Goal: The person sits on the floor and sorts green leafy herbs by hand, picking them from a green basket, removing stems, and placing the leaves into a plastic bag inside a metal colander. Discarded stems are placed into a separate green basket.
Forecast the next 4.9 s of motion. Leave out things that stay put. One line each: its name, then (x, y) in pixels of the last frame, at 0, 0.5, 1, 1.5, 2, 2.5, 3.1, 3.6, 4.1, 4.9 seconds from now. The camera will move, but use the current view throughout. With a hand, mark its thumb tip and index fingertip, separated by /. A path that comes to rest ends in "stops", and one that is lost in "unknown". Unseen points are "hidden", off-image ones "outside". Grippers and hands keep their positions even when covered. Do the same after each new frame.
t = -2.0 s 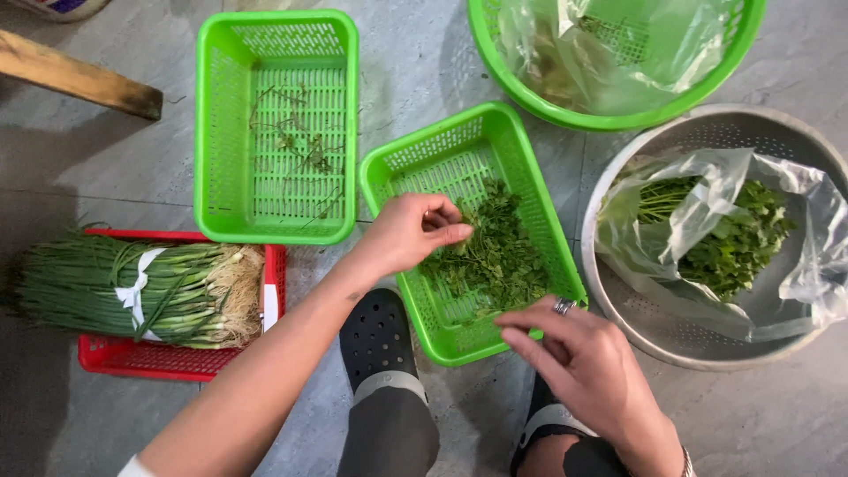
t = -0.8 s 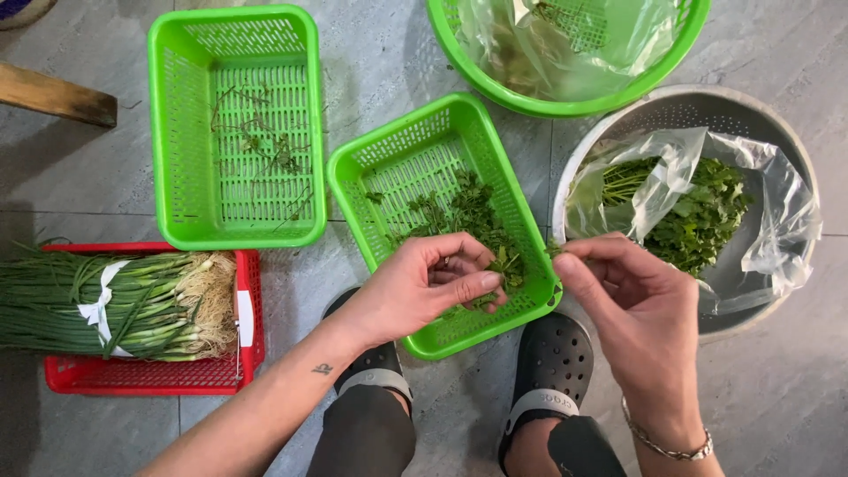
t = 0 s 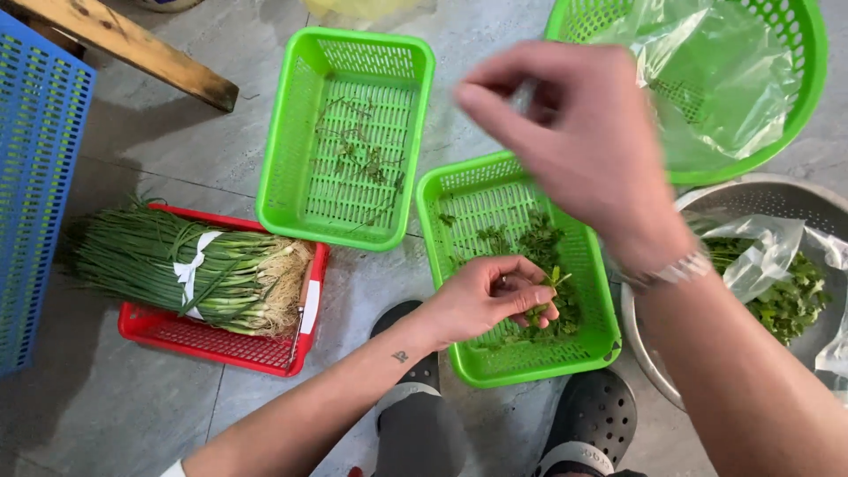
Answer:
small cilantro sprig: (546, 291) (594, 292) (647, 317) outside (807, 329) (741, 347) (728, 323) hidden hidden (643, 323)
left hand: (549, 296)/(548, 294) (593, 295)/(595, 295) (624, 284)/(646, 307) (496, 235)/(501, 233) (444, 246)/(452, 229) (441, 225)/(459, 188) (471, 238)/(468, 240) (469, 252)/(453, 256) (497, 251)/(485, 251) (632, 288)/(644, 294)
right hand: (459, 94)/(462, 99) (632, 288)/(616, 266) (673, 305)/(658, 301) outside outside (771, 319)/(753, 307) (764, 323)/(742, 313) (751, 324)/(727, 319) (730, 328)/(714, 317) (656, 315)/(641, 311)

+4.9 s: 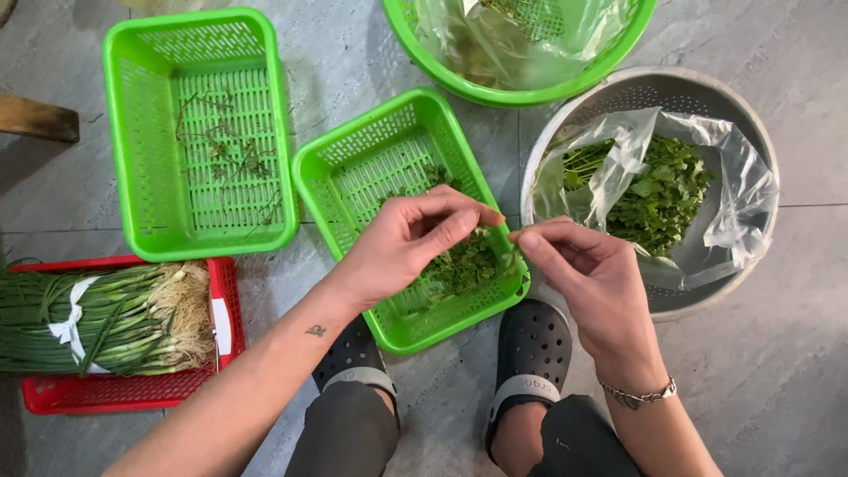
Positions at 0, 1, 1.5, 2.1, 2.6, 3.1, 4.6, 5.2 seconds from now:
small cilantro sprig: (509, 252) (537, 264) (667, 199) hidden hidden hidden hidden hidden
cilantro sprig with long root: hidden hidden hidden hidden (413, 260) (420, 270) (413, 230) (403, 217)
thin stem with yellowed leaf: hidden hidden hidden hidden hidden hidden (486, 229) (507, 231)
left hand: (479, 222)/(500, 223) (532, 254)/(500, 195) (381, 206)/(369, 212) (399, 264)/(398, 237) (392, 279)/(387, 278) (392, 284)/(386, 283) (413, 244)/(412, 253) (400, 214)/(415, 231)
right hand: (523, 240)/(512, 240) (540, 248)/(534, 248) (674, 190)/(679, 191) (640, 185)/(650, 168) (460, 287)/(455, 272) (436, 289)/(444, 281) (530, 220)/(510, 206) (556, 208)/(524, 200)

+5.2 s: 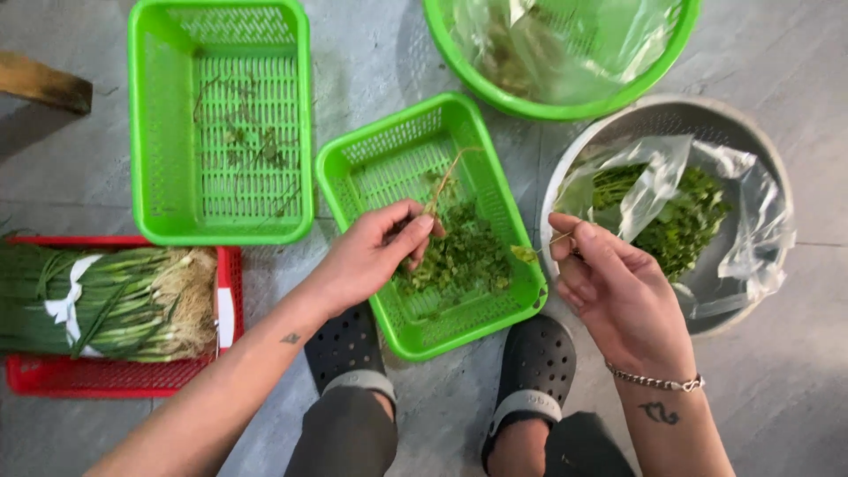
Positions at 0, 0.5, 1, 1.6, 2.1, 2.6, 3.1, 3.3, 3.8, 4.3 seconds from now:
cilantro sprig with long root: (428, 225) (443, 244) (459, 261) (443, 237) (460, 244) (464, 242) (488, 252) (488, 253) (479, 248) (473, 246)
left hand: (428, 222)/(439, 241) (447, 220)/(469, 233) (468, 251)/(484, 270) (444, 219)/(454, 232) (478, 230)/(477, 221) (477, 242)/(472, 238) (505, 263)/(500, 254) (506, 265)/(502, 257) (501, 254)/(499, 249) (500, 242)/(497, 237)
right hand: (587, 231)/(553, 219) (603, 62)/(629, 26) (483, 226)/(485, 190) (522, 241)/(520, 222) (534, 250)/(518, 233) (544, 249)/(535, 235) (502, 276)/(502, 265) (507, 279)/(505, 264) (512, 265)/(519, 250) (517, 260)/(508, 234)

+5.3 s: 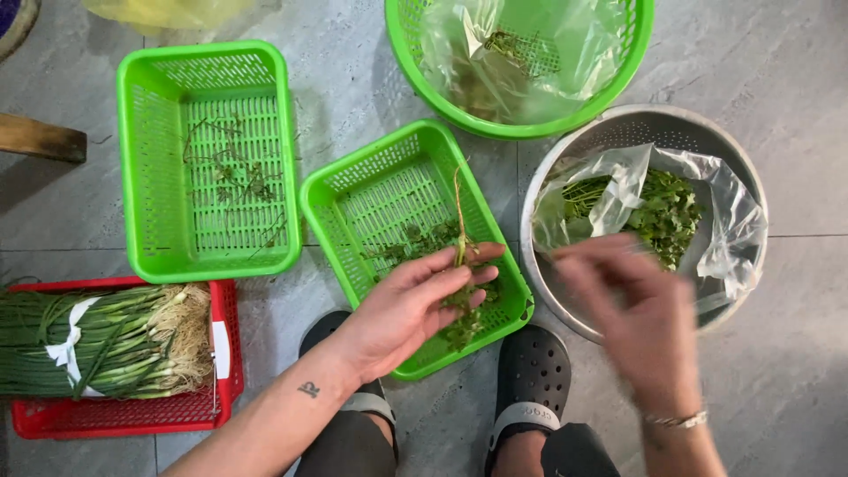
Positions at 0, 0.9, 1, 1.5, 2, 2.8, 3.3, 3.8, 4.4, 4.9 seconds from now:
cilantro sprig with long root: (462, 278) (491, 274) (487, 272) (500, 273) (536, 301) (730, 160) (705, 177) (716, 172) (732, 172) (760, 182)
left hand: (469, 273)/(499, 255) (451, 249)/(479, 224) (450, 262)/(500, 262) (489, 267)/(484, 255) (549, 4)/(539, 32) (668, 82)/(731, 192) (711, 158)/(667, 110) (716, 205)/(691, 184) (464, 143)/(459, 129) (241, 136)/(218, 103)
right hand: (568, 269)/(568, 250) (494, 292)/(485, 294) (494, 296)/(489, 295) (500, 276)/(494, 274) (568, 280)/(533, 287) outside (847, 139)/(827, 118) (825, 144)/(797, 120) outside outside

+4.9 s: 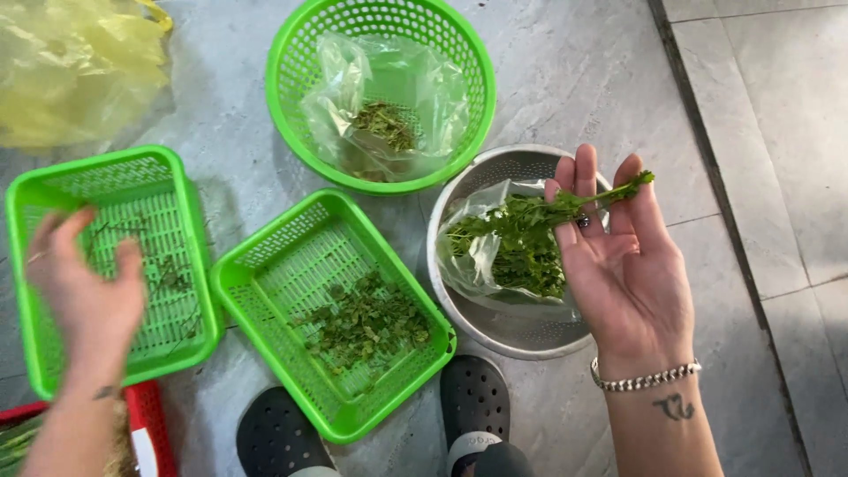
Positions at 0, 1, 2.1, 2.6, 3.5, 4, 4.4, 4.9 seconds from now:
cilantro sprig with long root: (554, 209) (546, 249) (464, 274) (462, 264) (625, 224) (511, 246) hidden hidden
left hand: (129, 242)/(99, 218) (415, 224)/(428, 216) (467, 263)/(475, 252) (415, 235)/(463, 228) (410, 261)/(448, 294) (315, 293)/(320, 294) (358, 318)/(351, 313) (331, 338)/(344, 315)
right hand: (641, 181)/(632, 162) (619, 209)/(609, 188) (483, 253)/(452, 239) (524, 218)/(505, 211) (704, 196)/(688, 183) (489, 248)/(485, 229) (547, 233)/(542, 225) (412, 340)/(406, 334)

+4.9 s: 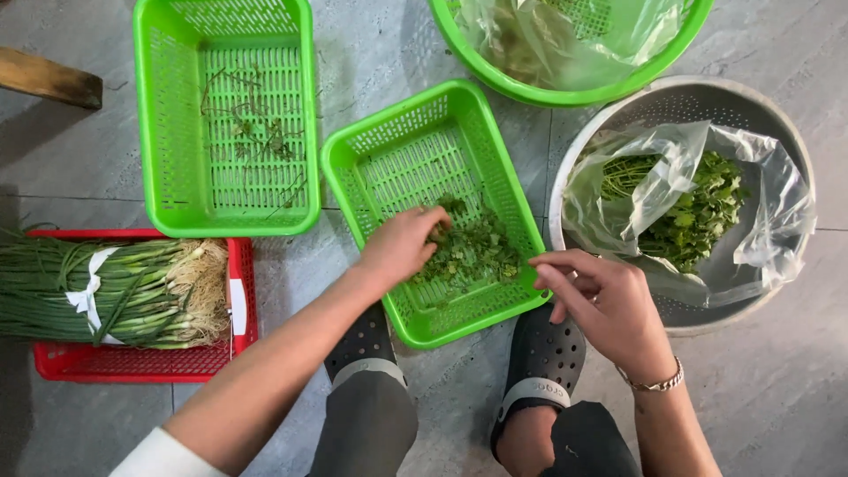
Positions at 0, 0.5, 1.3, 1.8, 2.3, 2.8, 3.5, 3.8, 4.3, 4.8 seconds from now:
yellowish cilantro piece: hidden hidden (413, 193) (422, 201) (463, 218) (599, 32) hidden hidden hidden hidden
short leafy cilantro sprig: hidden hidden hidden hidden hidden hidden (416, 194) (420, 189) (457, 201) (476, 221)
left hand: (431, 247)/(449, 227) (400, 199)/(414, 180) (404, 203)/(410, 202) (424, 224)/(419, 213) (474, 248)/(480, 242) (408, 200)/(413, 197) (391, 197)/(406, 167) (419, 192)/(413, 191) (449, 208)/(457, 206) (464, 216)/(471, 221)
right hand: (542, 275)/(532, 266) (477, 379)/(475, 373) (483, 346)/(488, 359) (473, 356)/(481, 377) (472, 271)/(461, 258) (592, 46)/(591, 58) (435, 344)/(428, 328) (439, 335)/(428, 320) (481, 212)/(471, 207) (485, 229)/(487, 222)

